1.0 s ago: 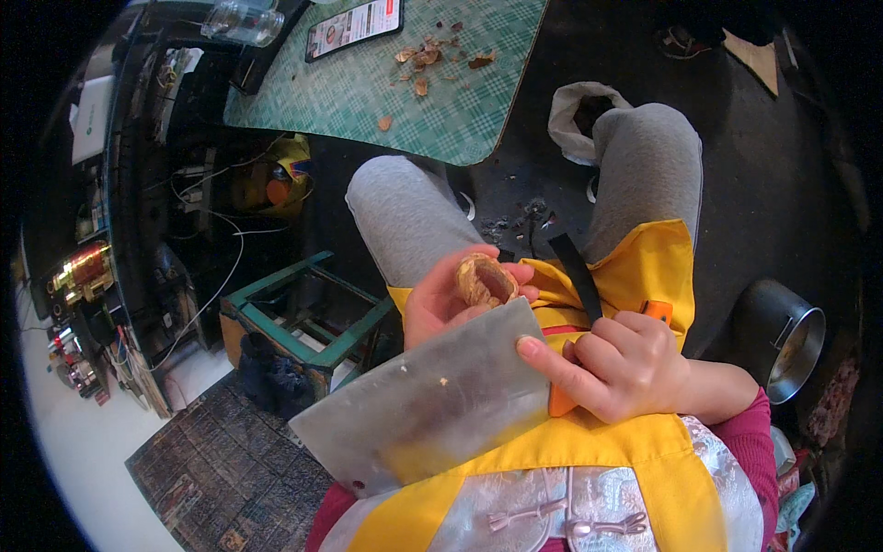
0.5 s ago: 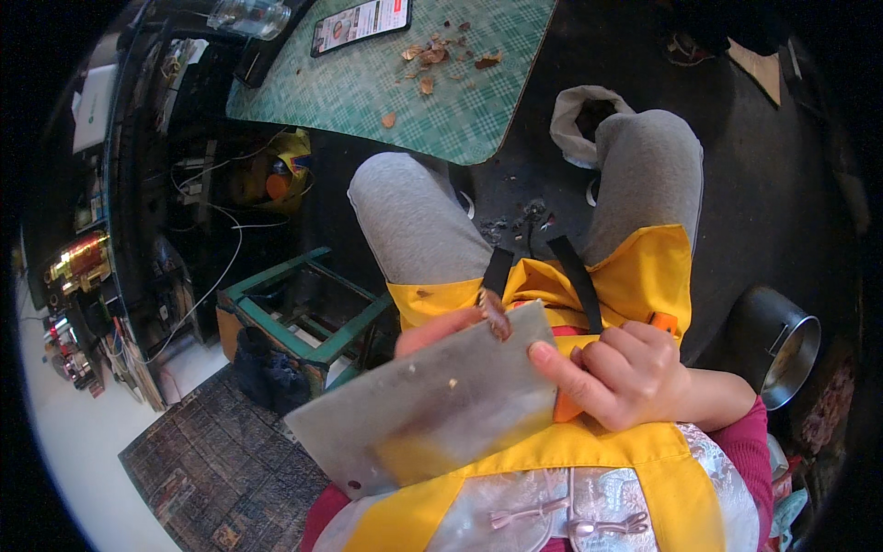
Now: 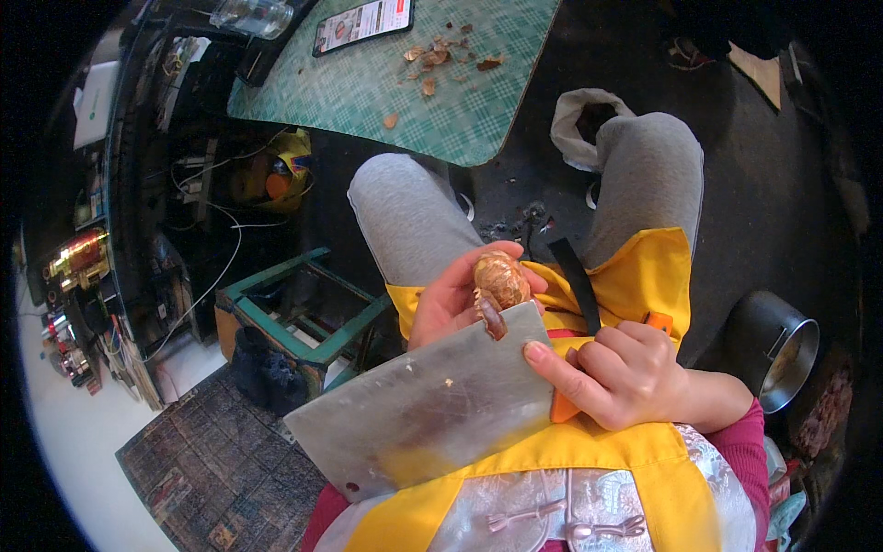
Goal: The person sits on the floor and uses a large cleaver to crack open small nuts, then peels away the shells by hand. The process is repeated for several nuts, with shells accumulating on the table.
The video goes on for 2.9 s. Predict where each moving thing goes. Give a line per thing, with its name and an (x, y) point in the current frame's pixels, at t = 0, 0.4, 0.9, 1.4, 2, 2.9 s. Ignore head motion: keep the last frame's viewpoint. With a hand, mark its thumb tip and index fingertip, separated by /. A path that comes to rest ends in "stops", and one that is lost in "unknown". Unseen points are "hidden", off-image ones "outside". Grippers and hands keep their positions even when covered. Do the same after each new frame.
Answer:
cleaver with orange handle: (441, 397) (443, 403) (506, 55) outside outside outside
round brown nut: (501, 280) (495, 296) (455, 156) (427, 75) (410, 50) (466, 9)
left hand: (478, 319)/(508, 249) (494, 327)/(511, 277) (416, 117)/(431, 124) (459, 65)/(458, 60) (419, 53)/(418, 30) (461, 2)/outside
right hand: (567, 366)/(529, 348) (571, 379)/(531, 351) (537, 118)/(509, 69) (542, 20)/(563, 25) (528, 4)/outside outside

